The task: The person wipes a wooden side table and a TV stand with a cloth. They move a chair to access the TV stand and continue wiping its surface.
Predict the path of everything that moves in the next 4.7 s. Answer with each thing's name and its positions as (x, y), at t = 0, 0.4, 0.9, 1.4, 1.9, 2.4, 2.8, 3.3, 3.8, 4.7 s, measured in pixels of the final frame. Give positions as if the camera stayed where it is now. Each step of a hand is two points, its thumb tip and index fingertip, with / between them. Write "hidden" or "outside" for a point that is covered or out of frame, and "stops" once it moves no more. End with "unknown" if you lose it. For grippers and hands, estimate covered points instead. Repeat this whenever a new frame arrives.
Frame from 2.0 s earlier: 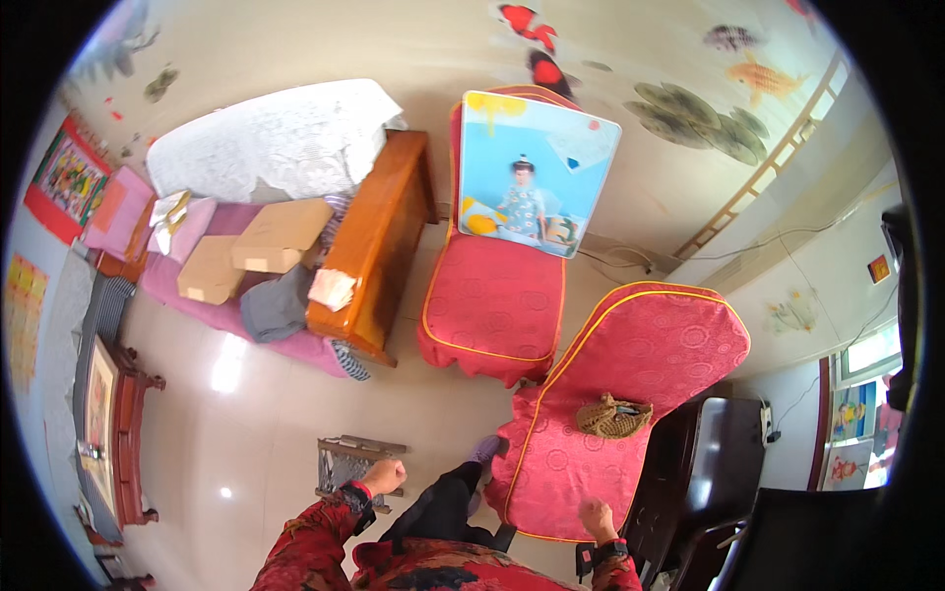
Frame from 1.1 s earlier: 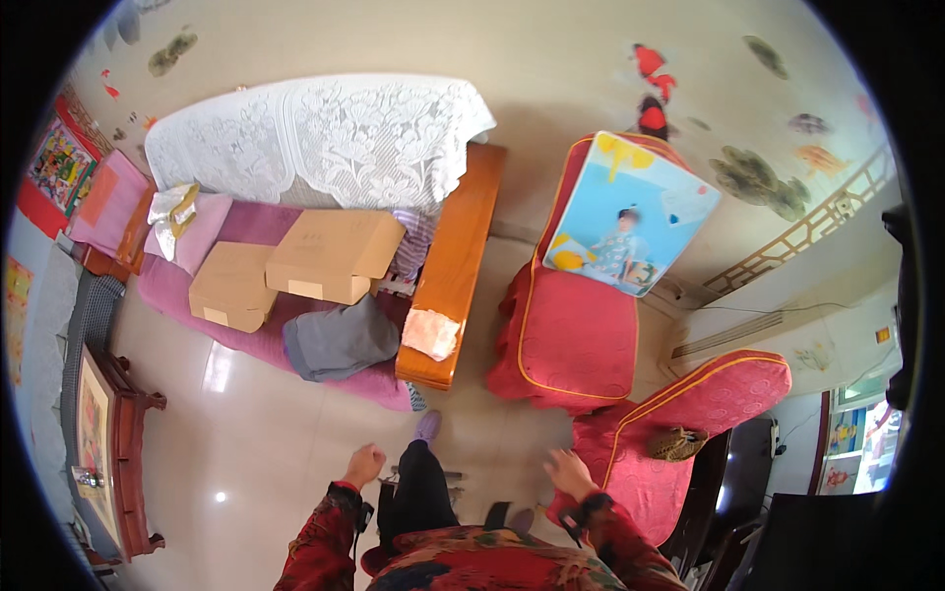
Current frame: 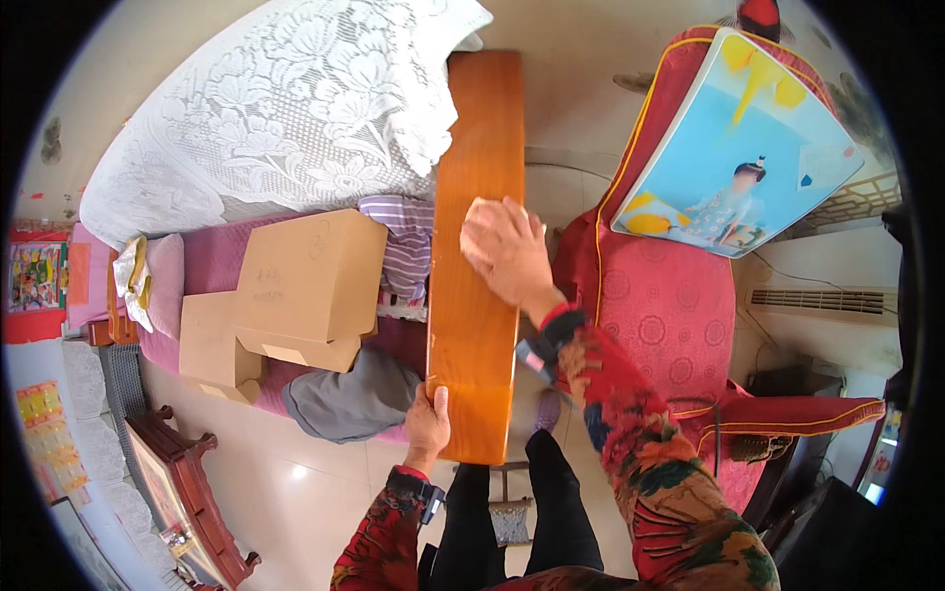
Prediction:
peach cleaning cloth: (487, 233) (498, 429) (484, 481) (506, 452) (527, 423) (546, 395) (593, 393) (503, 437) (501, 298) (435, 442)
left hand: (441, 389)/(432, 385) (430, 389)/(425, 382) (419, 378)/(413, 363) (399, 397)/(400, 382) (436, 394)/(429, 376) (434, 360)/(425, 341) (440, 358)/(425, 335) (430, 390)/(422, 373) (436, 415)/(427, 398) (424, 424)/(434, 400)
right hand: (476, 265)/(467, 244) (481, 457)/(477, 432) (476, 492)/(477, 469) (467, 519)/(461, 510) (493, 460)/(492, 454) (531, 397)/(534, 382) (594, 401)/(601, 386) (493, 450)/(507, 431) (493, 313)/(490, 296) (446, 453)/(430, 440)

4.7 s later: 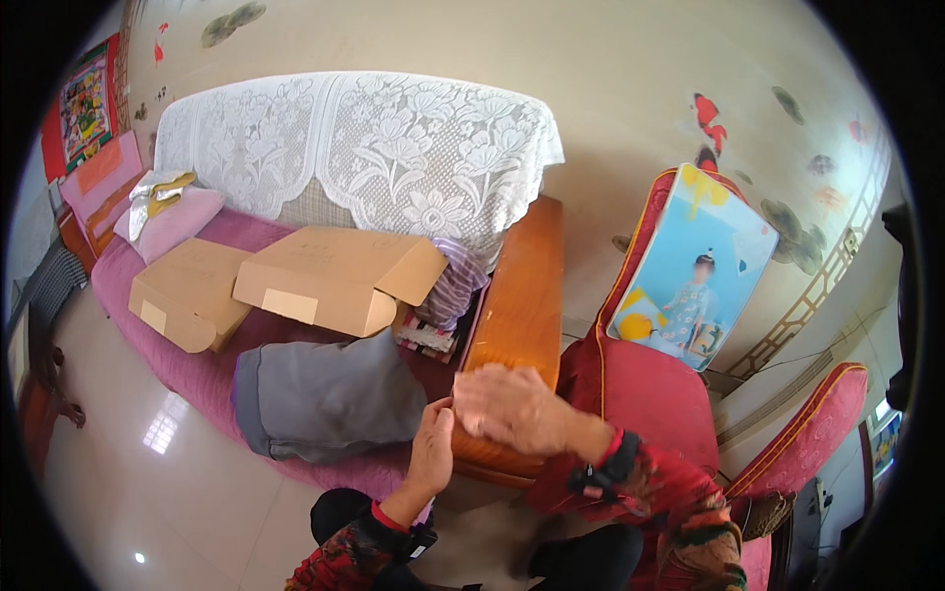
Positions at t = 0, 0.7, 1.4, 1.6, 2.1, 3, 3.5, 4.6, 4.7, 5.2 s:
peach cleaning cloth: (472, 402) (442, 419) (542, 448) (543, 430) (543, 394) (517, 471) (442, 492) (442, 512) (446, 512) (467, 509)
left hand: (443, 410)/(452, 399) (407, 398)/(448, 399) (466, 401)/(452, 399) (461, 402)/(447, 398) (448, 402)/(441, 394) (454, 396)/(445, 389) (460, 402)/(453, 392) (464, 407)/(455, 393) stops
right hand: (478, 425)/(464, 401) (449, 446)/(448, 435) (540, 468)/(550, 435) (549, 440)/(549, 407) (545, 407)/(549, 380) (517, 485)/(519, 464) (440, 508)/(419, 491) (445, 512)/(423, 504) (440, 515)/(421, 507) (456, 530)/(450, 521)

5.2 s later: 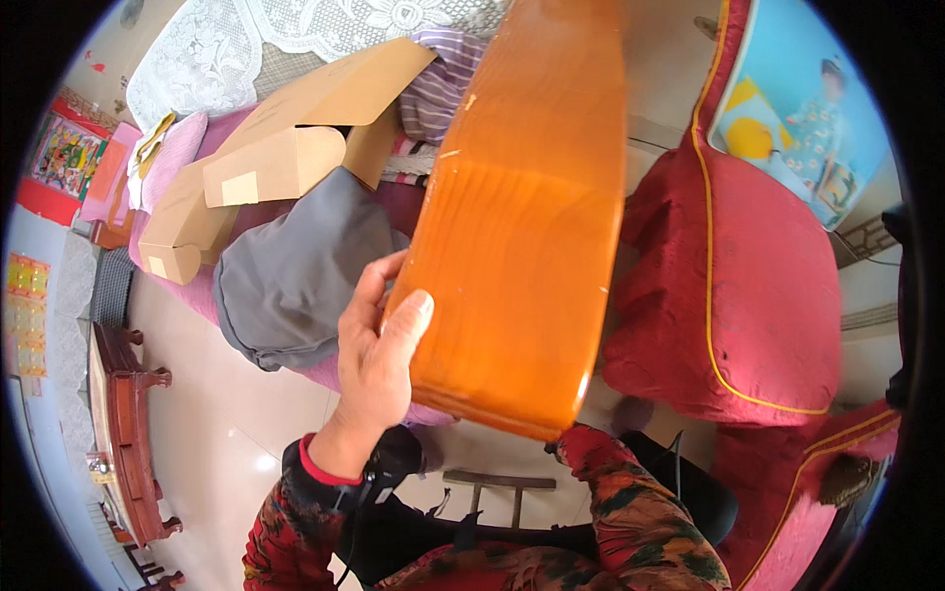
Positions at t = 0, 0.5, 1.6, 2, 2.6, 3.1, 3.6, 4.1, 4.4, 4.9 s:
peach cleaning cloth: (530, 382) (555, 378) (517, 379) (526, 377) (532, 231) (567, 161) (547, 183) (570, 87) (547, 207) (554, 159)
left hand: (420, 293)/(420, 258) (413, 272)/(422, 248) (376, 284)/(395, 256) (374, 269)/(394, 247) (365, 289)/(390, 260) (368, 292)/(390, 261) (375, 298)/(392, 265) (375, 324)/(375, 294) (388, 332)/(376, 290) (358, 354)/(354, 314)
right hand: (526, 399)/(519, 388) (576, 364)/(572, 365) (522, 359)/(517, 350) (517, 370)/(527, 336) (515, 225)/(536, 202) (517, 214)/(514, 178) (502, 204)/(492, 153) (553, 92)/(567, 77) (553, 177)/(552, 183) (565, 135)/(554, 134)

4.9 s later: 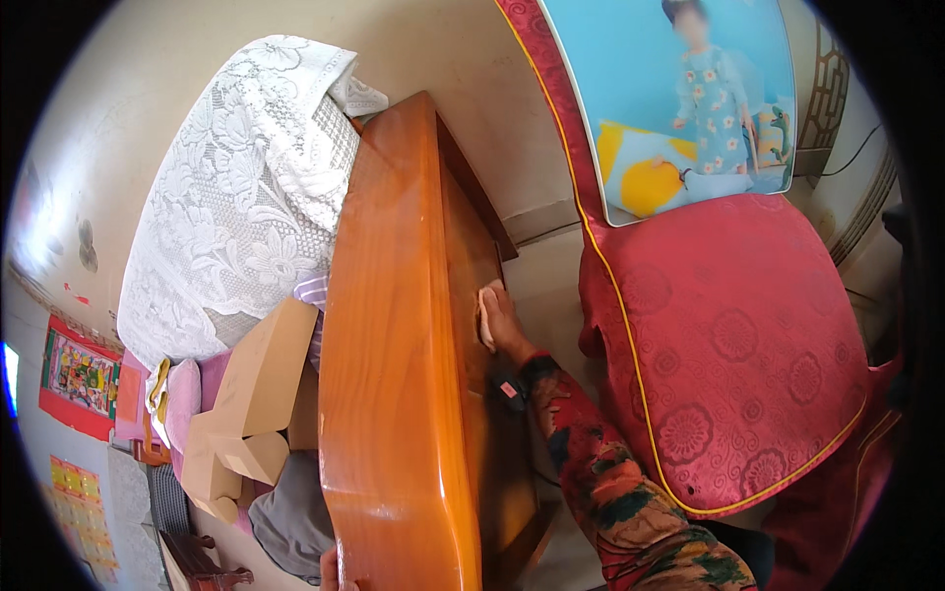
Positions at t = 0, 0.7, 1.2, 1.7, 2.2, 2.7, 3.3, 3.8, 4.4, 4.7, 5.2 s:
peach cleaning cloth: (487, 316) (484, 373) (509, 393) (504, 409) (483, 422) (519, 453) (518, 502) (492, 509) (487, 415) (496, 484) (555, 505)
left hand: (360, 581)/(345, 558) (380, 580)/(346, 555) (387, 586)/(343, 565) (383, 579)/(351, 563) unknown
right hand: (484, 290)/(477, 290) (485, 365)/(478, 352) (509, 374)/(500, 380) (506, 387)/(497, 396) (482, 442)/(477, 408) (516, 434)/(513, 433) (511, 465)/(512, 496) (475, 500)/(460, 503) (481, 401)/(476, 406) (485, 471)/(486, 472) (595, 476)/(549, 478)

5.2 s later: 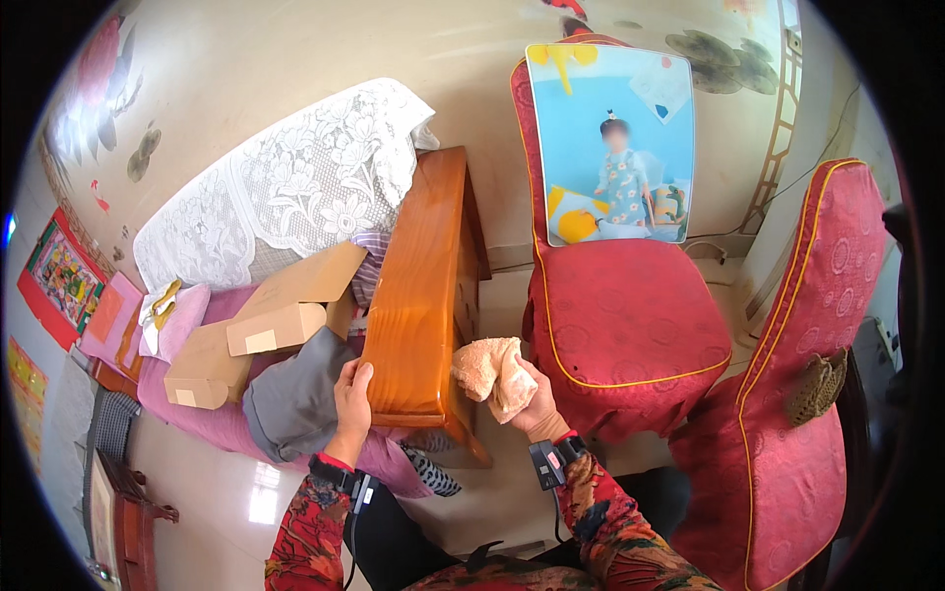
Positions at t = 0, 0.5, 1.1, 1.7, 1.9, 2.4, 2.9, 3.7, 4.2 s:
peach cleaning cloth: (493, 375) (493, 395) (417, 387) (391, 354) (397, 357) (366, 354) (395, 354) (390, 356) (399, 374)
left hand: (365, 366)/(369, 360) (475, 450)/(437, 385) (361, 348)/(372, 358) (346, 347)/(354, 350) (335, 346)/(356, 350) (351, 338)/(351, 331) (392, 334)/(376, 326) (408, 389)/(408, 378) (364, 377)/(359, 365)
right hand: (518, 356)/(491, 354) (533, 370)/(489, 366) (452, 362)/(441, 361) (426, 340)/(441, 329) (426, 345)/(445, 331) (395, 377)/(383, 356) (417, 378)/(412, 337) (393, 365)/(382, 351) (396, 395)/(388, 364)

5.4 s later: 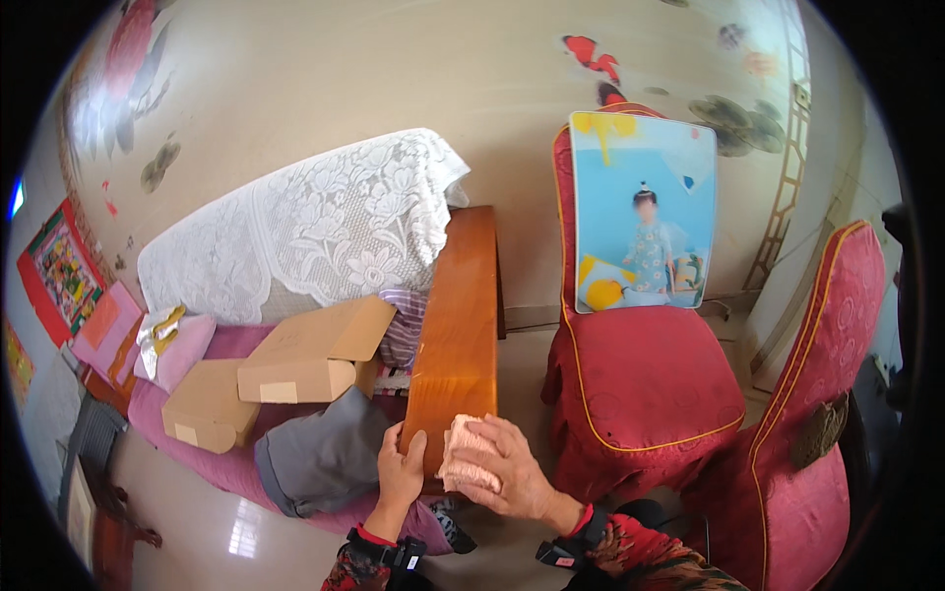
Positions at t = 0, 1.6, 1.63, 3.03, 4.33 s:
peach cleaning cloth: (470, 454) (495, 434) (494, 441) (436, 461) (416, 476)
left hand: (421, 433)/(410, 423) (419, 431)/(409, 424) (419, 431)/(409, 423) (412, 436)/(417, 423) (387, 464)/(381, 449)
right hand: (466, 482)/(458, 451) (487, 438)/(500, 406) (486, 452)/(498, 419) (446, 486)/(416, 452) (423, 487)/(409, 467)

